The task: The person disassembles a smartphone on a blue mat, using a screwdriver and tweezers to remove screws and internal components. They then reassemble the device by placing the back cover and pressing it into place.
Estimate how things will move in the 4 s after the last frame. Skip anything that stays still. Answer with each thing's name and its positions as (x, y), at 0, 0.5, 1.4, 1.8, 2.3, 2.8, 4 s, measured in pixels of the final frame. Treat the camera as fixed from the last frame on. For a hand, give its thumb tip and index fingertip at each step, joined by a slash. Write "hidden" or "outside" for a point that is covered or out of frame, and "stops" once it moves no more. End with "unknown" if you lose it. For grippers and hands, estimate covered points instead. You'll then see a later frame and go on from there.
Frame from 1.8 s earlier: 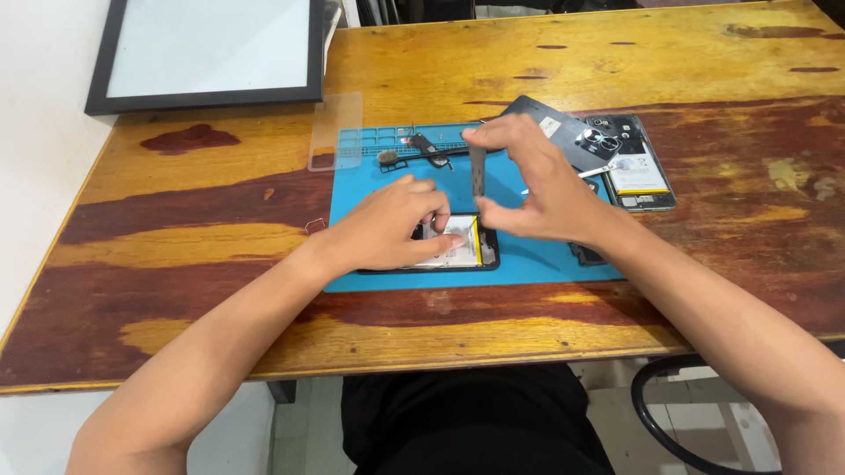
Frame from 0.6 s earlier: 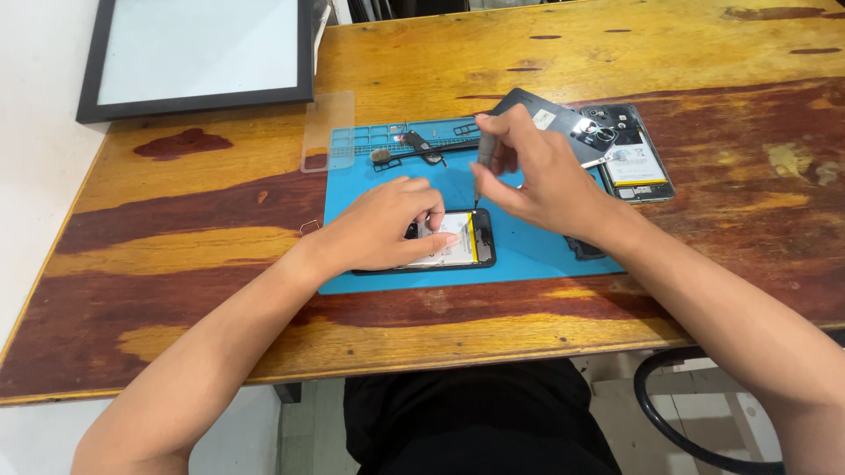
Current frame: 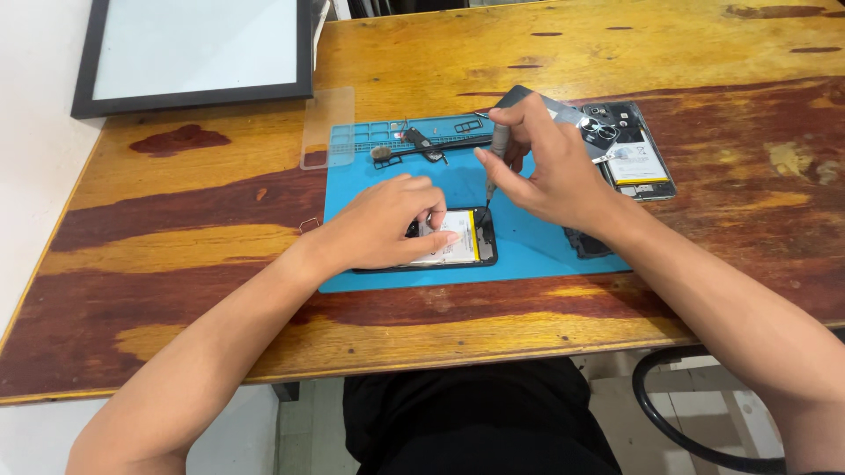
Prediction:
left hand: (453, 241)/(429, 229) (451, 242)/(429, 228) (452, 241)/(432, 227) (448, 241)/(429, 228) (448, 243)/(442, 221) stops
right hand: (481, 155)/(497, 119) (471, 171)/(486, 124) (488, 195)/(494, 150) (476, 168)/(482, 130) (474, 161)/(490, 140) (472, 179)/(479, 135) (481, 156)/(497, 116)

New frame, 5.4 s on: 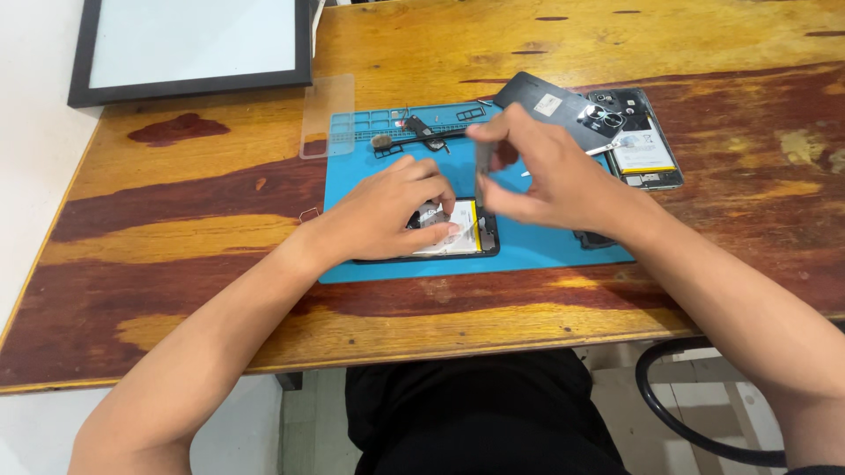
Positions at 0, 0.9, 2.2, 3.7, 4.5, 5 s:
gray precision screwdriver: (482, 165) (489, 164) (502, 184) (503, 190) (499, 198) (500, 200)
left hand: (452, 234)/(449, 210) (467, 240)/(483, 195) (468, 244)/(489, 216) (481, 261)/(495, 209) (474, 219)/(495, 185) (454, 189)/(474, 166)
right hand: (477, 184)/(471, 133) (476, 170)/(490, 146) (497, 144)/(510, 139) (495, 161)/(511, 157) (489, 161)/(513, 165) (487, 160)/(515, 167)

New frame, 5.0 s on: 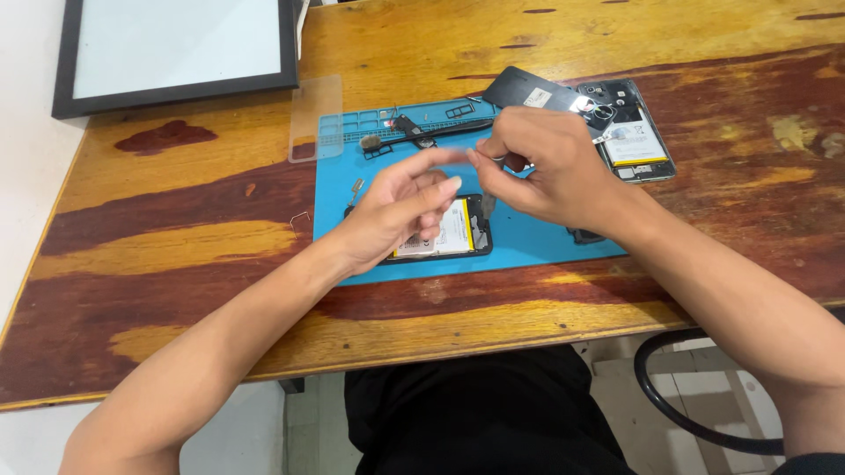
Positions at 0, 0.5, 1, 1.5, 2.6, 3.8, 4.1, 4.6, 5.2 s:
left hand: (444, 188)/(464, 164) (469, 198)/(453, 232) (459, 206)/(440, 234) (466, 237)/(471, 226) (431, 177)/(433, 172) (483, 237)/(481, 223) (482, 243)/(479, 224) (476, 227)/(443, 229) (470, 239)/(432, 223)
right hand: (475, 158)/(503, 164) (477, 152)/(509, 158) (482, 156)/(514, 164) (492, 151)/(522, 159) (483, 165)/(514, 168) (478, 166)/(505, 167) (474, 173)/(501, 177) (475, 173)/(502, 176) (469, 182)/(502, 185)

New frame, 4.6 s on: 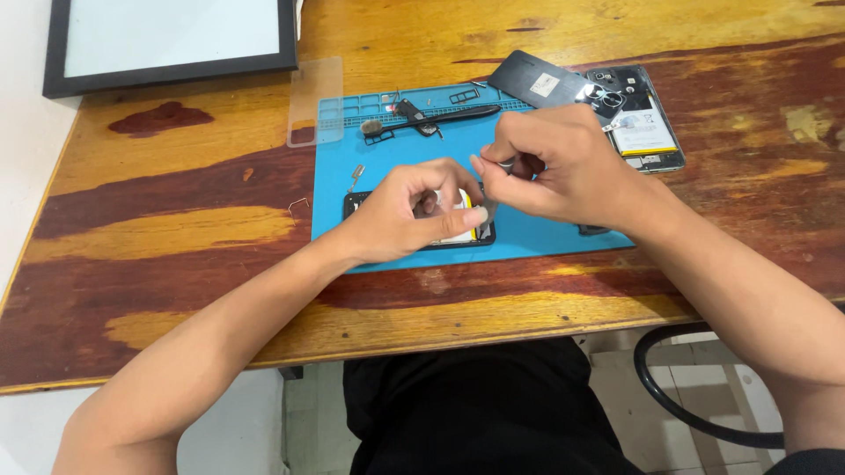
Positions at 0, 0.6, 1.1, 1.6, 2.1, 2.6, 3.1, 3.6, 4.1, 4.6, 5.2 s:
gray precision screwdriver: (491, 202) (501, 183) (499, 189) (493, 208) (509, 177) (506, 137) (504, 140) (494, 149) (465, 155) (453, 156) (457, 159)
opened black smartphone with white battery: (420, 220) (424, 216) (421, 218) (420, 219) (419, 220) (420, 218) (420, 218) (457, 217) (480, 213) stops
left hand: (484, 220)/(449, 220) (478, 232)/(439, 214) (484, 235)/(442, 219) (480, 249)/(471, 224) (480, 230)/(482, 202) (431, 161)/(420, 157) (381, 240)/(366, 181) (424, 260)/(406, 189) (424, 262)/(428, 180) (444, 191)/(444, 173) (452, 188)/(457, 174)
right hand: (485, 165)/(512, 168) (478, 174)/(512, 177) (485, 173)/(515, 177) (487, 169)/(520, 177) (517, 120)/(549, 131) (524, 84)/(556, 104) (520, 82)/(552, 106) (507, 102)/(534, 109) (482, 133)/(491, 116) (467, 142)/(483, 114) (465, 140)/(474, 119)

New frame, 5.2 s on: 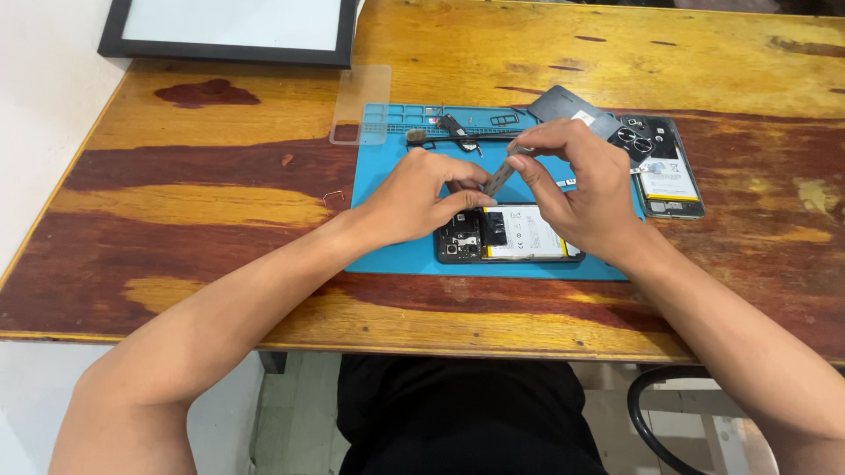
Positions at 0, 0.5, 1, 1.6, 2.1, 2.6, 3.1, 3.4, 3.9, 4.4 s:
gray precision screwdriver: (502, 174) (498, 165) (488, 165) (486, 167) (494, 175) (497, 175) (495, 172) (488, 174) (500, 174) (521, 155)
left hand: (487, 202)/(492, 190) (491, 205)/(483, 192) (497, 196)/(479, 175) (492, 192)/(453, 191) (476, 166)/(472, 177) (486, 202)/(498, 133) (457, 141)/(448, 168) (480, 171)/(466, 182) (478, 147)/(463, 173) (470, 216)/(474, 207)
right hand: (512, 158)/(525, 140) (509, 157)/(516, 136) (502, 185)/(495, 146) (496, 187)/(496, 154) (501, 181)/(503, 149) (510, 174)/(509, 133) (503, 179)/(504, 138) (498, 190)/(497, 146) (506, 171)/(521, 144) (534, 141)/(554, 125)

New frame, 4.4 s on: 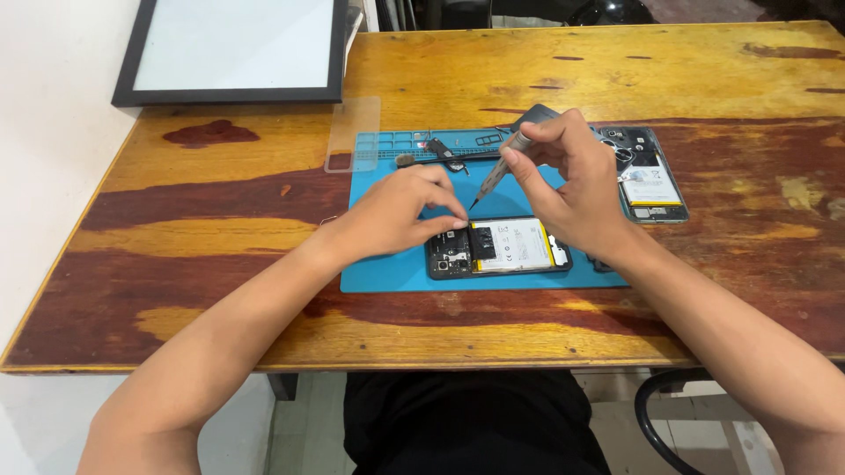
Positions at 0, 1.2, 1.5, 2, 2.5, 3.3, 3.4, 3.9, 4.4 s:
gray precision screwdriver: (499, 169) (511, 158) (507, 161) (504, 165) (463, 197) (449, 197) (449, 196) (434, 192) (433, 191)
left hand: (457, 230)/(461, 221) (456, 234)/(459, 221) (454, 223)/(457, 219) (434, 186)/(438, 187) (437, 189)/(441, 185) (432, 190)/(431, 187) (431, 192)/(433, 188) (412, 185)/(420, 175) (414, 173)/(414, 167)
right hand: (509, 155)/(527, 139) (522, 144)/(540, 126) (518, 147)/(535, 129) (516, 153)/(532, 131) (478, 188)/(494, 174) (462, 190)/(472, 175) (463, 188)/(469, 169) (434, 182)/(447, 166) (437, 181)/(445, 169)

